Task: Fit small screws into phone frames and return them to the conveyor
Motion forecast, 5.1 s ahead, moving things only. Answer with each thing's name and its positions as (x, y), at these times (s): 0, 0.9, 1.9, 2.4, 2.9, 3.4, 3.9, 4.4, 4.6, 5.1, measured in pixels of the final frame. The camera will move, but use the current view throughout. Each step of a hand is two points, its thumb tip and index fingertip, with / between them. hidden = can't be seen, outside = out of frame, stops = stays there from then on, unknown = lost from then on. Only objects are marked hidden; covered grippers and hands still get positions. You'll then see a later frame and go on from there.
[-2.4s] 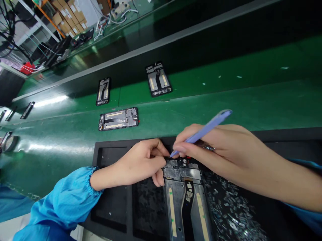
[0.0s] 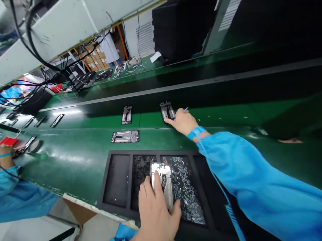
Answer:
blue plastic tweezers: (186, 110) (183, 221) (192, 183) (192, 183) (193, 187) (203, 171) (204, 183) (208, 186) (194, 200) (214, 203)
black phone frame: (163, 186) (152, 108) (177, 122) stops
black phone frame: (168, 112) (164, 199) (162, 194) (161, 191) (161, 190) (162, 183) (160, 177) (164, 184) stops
left hand: (171, 202)/(157, 174) (160, 115)/(155, 103) (163, 181)/(163, 171) (164, 179)/(163, 172) (167, 177)/(162, 173) (166, 169)/(164, 172) (162, 176)/(161, 178) (161, 190)/(156, 193) stops
right hand: (167, 119)/(174, 116) (163, 232)/(170, 232) (174, 178)/(177, 183) (176, 175)/(174, 172) (176, 180)/(175, 175) (187, 172)/(182, 167) (190, 177)/(181, 171) (193, 184)/(185, 177) (196, 203)/(185, 193) (199, 193)/(192, 186)

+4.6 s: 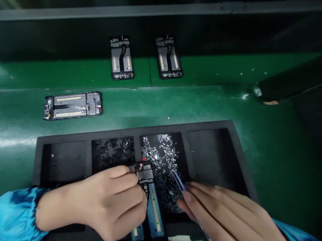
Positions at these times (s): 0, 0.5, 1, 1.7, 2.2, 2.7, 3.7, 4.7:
blue plastic tweezers: (191, 208) (224, 212) (187, 213) hidden hidden (164, 149) (191, 165) (226, 149)
black phone frame: (148, 204) (148, 206) (149, 206) (146, 206) (145, 205) (145, 188) (143, 191) (141, 195)
left hand: (140, 205)/(133, 211) (139, 207)/(132, 210) (140, 207)/(131, 210) (148, 239)/(146, 221) (148, 219)/(155, 194) (150, 221)/(155, 195) (145, 215)/(154, 198) (140, 224)/(153, 201)
right hand: (192, 208)/(177, 199) (192, 188)/(186, 184) (179, 190)/(173, 192) unknown

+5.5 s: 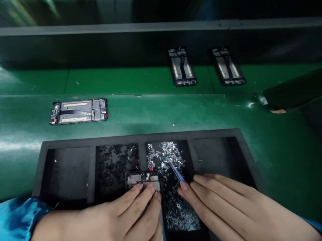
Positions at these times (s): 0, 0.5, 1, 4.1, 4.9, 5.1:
blue plastic tweezers: (179, 175) (223, 202) (181, 187) (208, 175) (164, 154) (163, 157)
black phone frame: (146, 206) (152, 208) (153, 203) (153, 203) (153, 200) (154, 201)
left hand: (150, 231)/(159, 213) (155, 239)/(165, 213) outside/(168, 214) (150, 237)/(163, 212) (152, 233)/(166, 213) (152, 234)/(167, 214)
right hand: (214, 223)/(174, 198) (199, 200)/(184, 190) (149, 185)/(143, 178) (188, 160)/(147, 146) (140, 156)/(141, 158) (141, 160)/(141, 163)

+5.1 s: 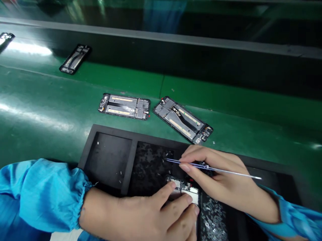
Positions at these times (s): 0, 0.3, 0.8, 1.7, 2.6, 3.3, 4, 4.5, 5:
blue plastic tweezers: (213, 169) (211, 168) (208, 167) (231, 184) (257, 157) (289, 149) outside outside outside
black phone frame: (183, 209) (183, 209) (182, 208) (183, 222) (188, 231) (177, 229) (258, 39) (301, 64) (301, 64)
black phone frame: (75, 59) (75, 59) (75, 59) (75, 59) (75, 59) (75, 59) (75, 59) (108, 11) (146, 93)
left hand: (179, 239)/(195, 226) (180, 238)/(195, 225) (181, 237)/(192, 223) (163, 179)/(167, 176) (169, 184)/(167, 176) outside/(170, 206) (246, 71)/(238, 55) (121, 40)/(108, 33) (136, 115)/(94, 62)
right hand: (182, 165)/(184, 168) (182, 164)/(182, 166) (179, 162)/(179, 164) (193, 182)/(190, 182) (219, 152)/(209, 162) (250, 146)/(233, 150) unknown

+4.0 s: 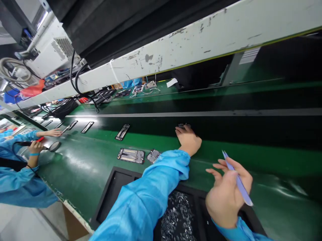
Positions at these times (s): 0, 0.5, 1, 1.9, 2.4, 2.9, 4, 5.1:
blue plastic tweezers: (237, 179) (228, 175) (201, 173) (194, 230) (194, 227) (206, 213) (195, 226) (171, 195)
black phone frame: (184, 129) (195, 146) stops
black phone frame: (122, 132) (127, 131) (134, 153) (162, 237) (162, 236) (162, 236) (170, 238) (173, 237)
left hand: (201, 136)/(194, 128) (133, 129)/(128, 127) (137, 162)/(122, 142) (165, 217)/(165, 206) (166, 211)/(165, 204) (169, 206)/(164, 204) outside outside
right hand: (232, 170)/(226, 161) (220, 163)/(215, 157) (189, 164)/(186, 164) (181, 222)/(172, 217) (180, 220)/(173, 214) (188, 205)/(183, 200) (184, 213)/(177, 205) (161, 195)/(157, 195)

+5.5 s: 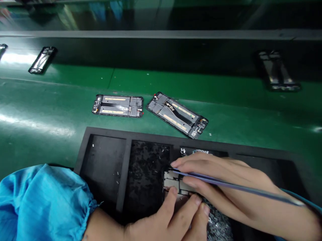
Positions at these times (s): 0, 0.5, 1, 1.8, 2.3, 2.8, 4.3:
blue plastic tweezers: (236, 187) (226, 164) (205, 161) (195, 155) hidden hidden (243, 150)
black phone frame: (181, 202) (183, 199) (183, 197) (185, 195) (181, 196) (175, 198) (178, 215)
left hand: outside/(219, 238) (199, 237)/(207, 226) (197, 238)/(205, 224) (191, 221)/(198, 211) unknown
right hand: (197, 180)/(183, 174) (185, 156)/(178, 154) (179, 158)/(173, 157) (170, 153)/(165, 152) unknown

